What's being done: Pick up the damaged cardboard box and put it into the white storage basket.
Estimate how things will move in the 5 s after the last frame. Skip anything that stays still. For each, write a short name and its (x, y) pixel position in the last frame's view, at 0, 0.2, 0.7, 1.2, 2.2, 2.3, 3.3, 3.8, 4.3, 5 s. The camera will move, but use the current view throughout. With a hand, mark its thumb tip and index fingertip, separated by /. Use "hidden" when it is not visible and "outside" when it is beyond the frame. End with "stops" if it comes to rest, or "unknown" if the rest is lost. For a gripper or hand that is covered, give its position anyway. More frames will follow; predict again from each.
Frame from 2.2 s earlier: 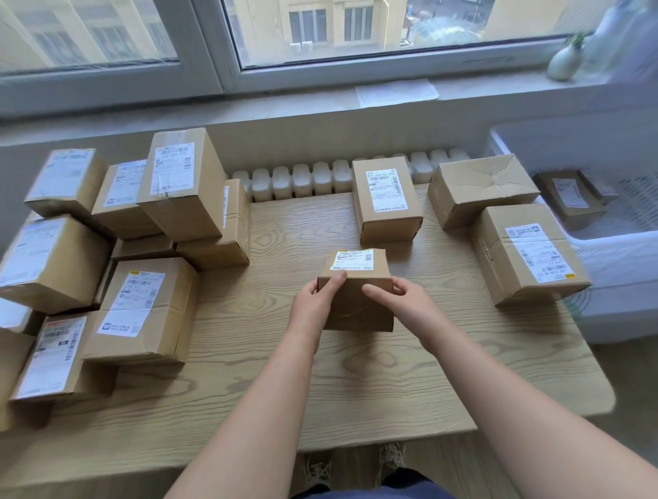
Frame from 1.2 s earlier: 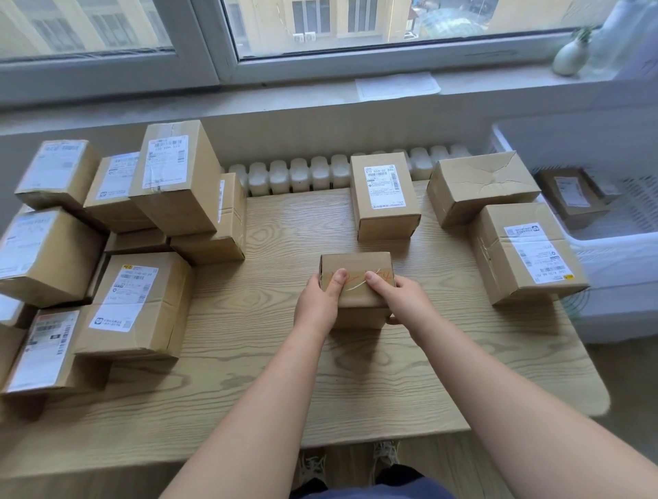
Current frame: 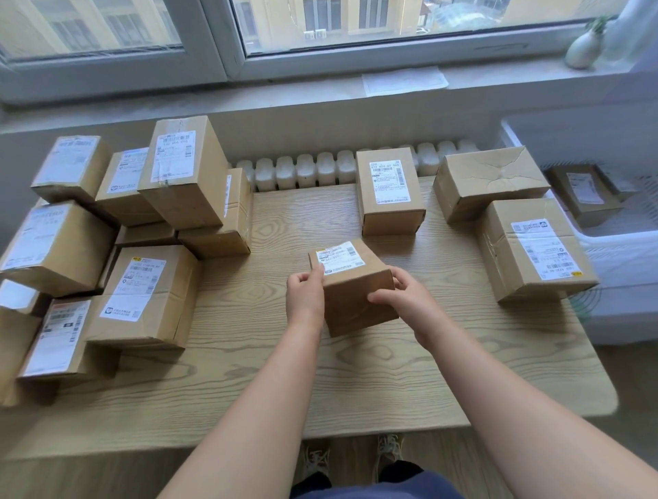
small dented cardboard box with yellow-marked label: (353, 286) (353, 293) (356, 307) (353, 292) (355, 280) (355, 280) (468, 340) outside outside outside
left hand: (321, 263)/(316, 276) (334, 300)/(321, 292) (335, 289)/(330, 297) (307, 252)/(326, 266) (346, 278)/(332, 269) (344, 278)/(332, 270) (436, 257)/(443, 300) outside outside outside
right hand: (371, 301)/(371, 275) (376, 323)/(377, 295) (374, 304)/(388, 294) (374, 263)/(377, 277) (367, 276)/(378, 274) (366, 278)/(380, 273) (488, 313)/(510, 323) outside outside outside

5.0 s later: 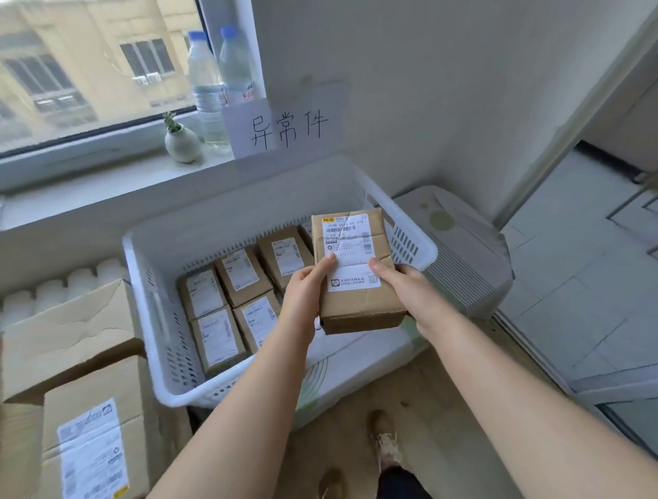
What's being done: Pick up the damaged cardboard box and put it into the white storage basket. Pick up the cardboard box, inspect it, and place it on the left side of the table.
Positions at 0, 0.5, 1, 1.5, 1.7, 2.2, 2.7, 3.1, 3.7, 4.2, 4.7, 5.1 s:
small dented cardboard box with yellow-marked label: (356, 270) (315, 259) (311, 294) (305, 308) (306, 310) (306, 307) (283, 308) stops
left hand: (336, 257)/(340, 270) (294, 256)/(298, 267) (290, 291)/(296, 308) (282, 314)/(283, 316) (280, 314)/(281, 312) (279, 316)/(283, 316) (248, 308)/(250, 295) (228, 403)/(224, 385) outside outside outside outside
right hand: (369, 260)/(371, 263) (317, 245)/(327, 257) (312, 278)/(318, 292) (313, 299)/(317, 309) (313, 301)/(317, 309) (311, 293)/(319, 297) (305, 271)/(300, 276) (274, 314)/(263, 316) outside outside outside outside

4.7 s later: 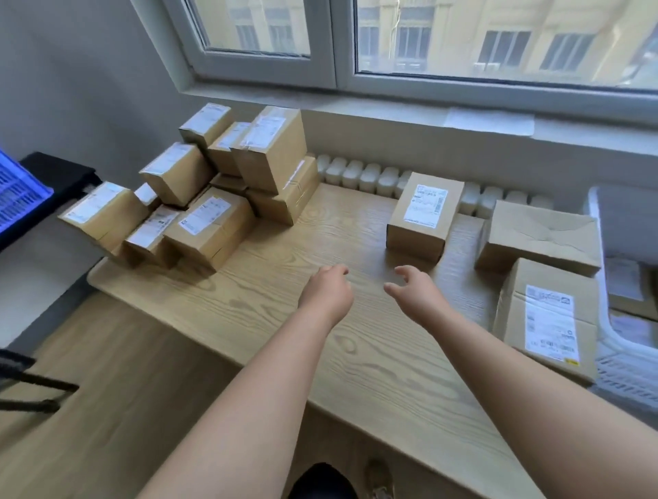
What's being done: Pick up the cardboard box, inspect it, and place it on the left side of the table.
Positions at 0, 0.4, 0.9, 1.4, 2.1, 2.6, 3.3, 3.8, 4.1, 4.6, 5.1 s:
cardboard box with white barcode label: (425, 216) (425, 216) (427, 213) (416, 223) (339, 282) (327, 300) (326, 298) (333, 302) (329, 303) (329, 301) (317, 293)
left hand: (344, 279)/(344, 268) (379, 228)/(381, 221) (400, 211)/(394, 214) (380, 231)/(390, 226) (321, 277)/(313, 282) (308, 288)/(306, 289) (305, 296)/(305, 294) (298, 302)/(308, 292) (310, 278)/(317, 287) (314, 284)/(317, 281) (299, 278)/(303, 284)
right hand: (386, 283)/(397, 267) (420, 236)/(436, 233) (437, 225)/(444, 232) (419, 227)/(426, 242) (337, 300)/(352, 301) (315, 290)/(342, 305) (350, 298)/(341, 309) (339, 295)/(351, 315) (319, 289)/(342, 302) (325, 295)/(339, 298) (342, 294)/(339, 305)

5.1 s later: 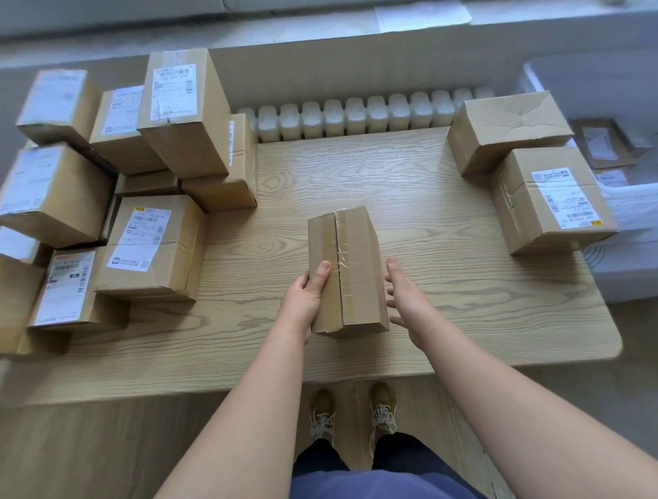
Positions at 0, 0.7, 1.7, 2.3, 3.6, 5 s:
cardboard box with white barcode label: (347, 271) (370, 285) (361, 287) (376, 282) (353, 280) (365, 295)
left hand: (331, 263)/(331, 268) (334, 263)/(344, 276) (348, 283)/(335, 279) (342, 269)/(350, 279) (338, 267)/(336, 272) (350, 277)/(332, 279)
right hand: (389, 259)/(378, 271) (384, 278)/(401, 282) (402, 273)/(392, 289) (388, 272)/(394, 271) (388, 260)/(377, 270) (371, 280)/(397, 277)

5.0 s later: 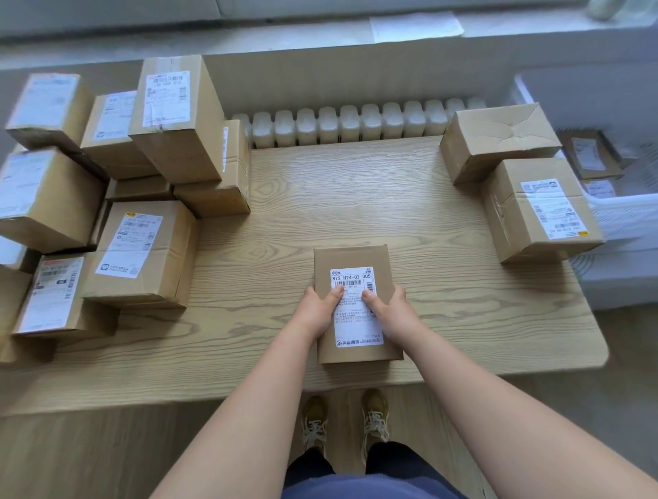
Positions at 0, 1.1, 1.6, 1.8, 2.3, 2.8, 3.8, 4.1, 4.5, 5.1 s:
cardboard box with white barcode label: (356, 303) (351, 252) (352, 251) (351, 249) (352, 249) (357, 255) (354, 276) (361, 264) (365, 245) (358, 256)
left hand: (341, 285)/(324, 287) (312, 284)/(312, 251) (343, 231)/(316, 216) (341, 232)/(310, 215) (342, 232)/(309, 215) (339, 213)/(319, 235) (332, 288)/(303, 281) (341, 274)/(326, 272) (348, 239)/(335, 231) (342, 227)/(321, 232)
right hand: (362, 289)/(388, 285) (387, 279)/(383, 259) (370, 213)/(378, 217) (369, 226)/(387, 211) (368, 227)/(383, 212) (375, 266)/(388, 243) (375, 286)/(400, 276) (385, 270)/(395, 270) (382, 228)/(389, 230) (366, 232)/(382, 236)

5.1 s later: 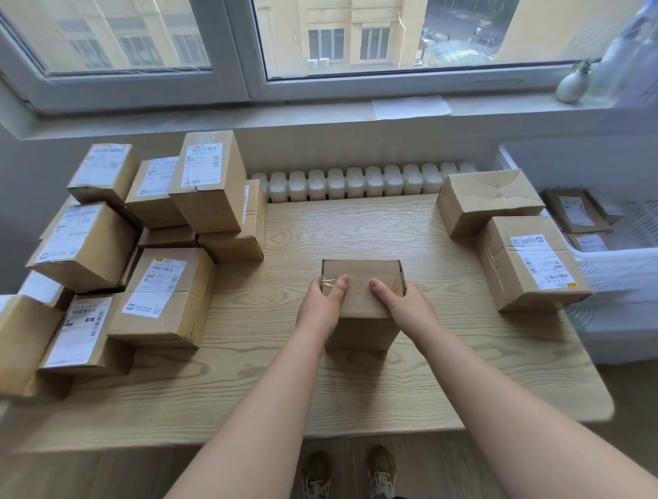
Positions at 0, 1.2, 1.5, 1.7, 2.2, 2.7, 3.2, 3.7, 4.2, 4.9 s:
cardboard box with white barcode label: (362, 301) (356, 306) (357, 326) (355, 335) (324, 305) (227, 276) (187, 274) (184, 267) (159, 268) (159, 268)
left hand: (347, 275)/(329, 278) (325, 289)/(321, 301) (331, 347)/(325, 332) (331, 355)/(319, 340) (299, 332)/(287, 314) (153, 311)/(144, 295) (88, 291)/(85, 284) (72, 276)/(69, 257) (211, 249)/(221, 231) (479, 297)/(483, 282)
right hand: (369, 280)/(384, 284) (386, 280)/(380, 296) (378, 340)/(387, 328) (380, 352)/(389, 337) (347, 324)/(352, 311) (220, 298)/(237, 286) (148, 285)/(180, 273) (146, 270)/(182, 263) (275, 279)/(281, 278) (549, 305)/(547, 303)

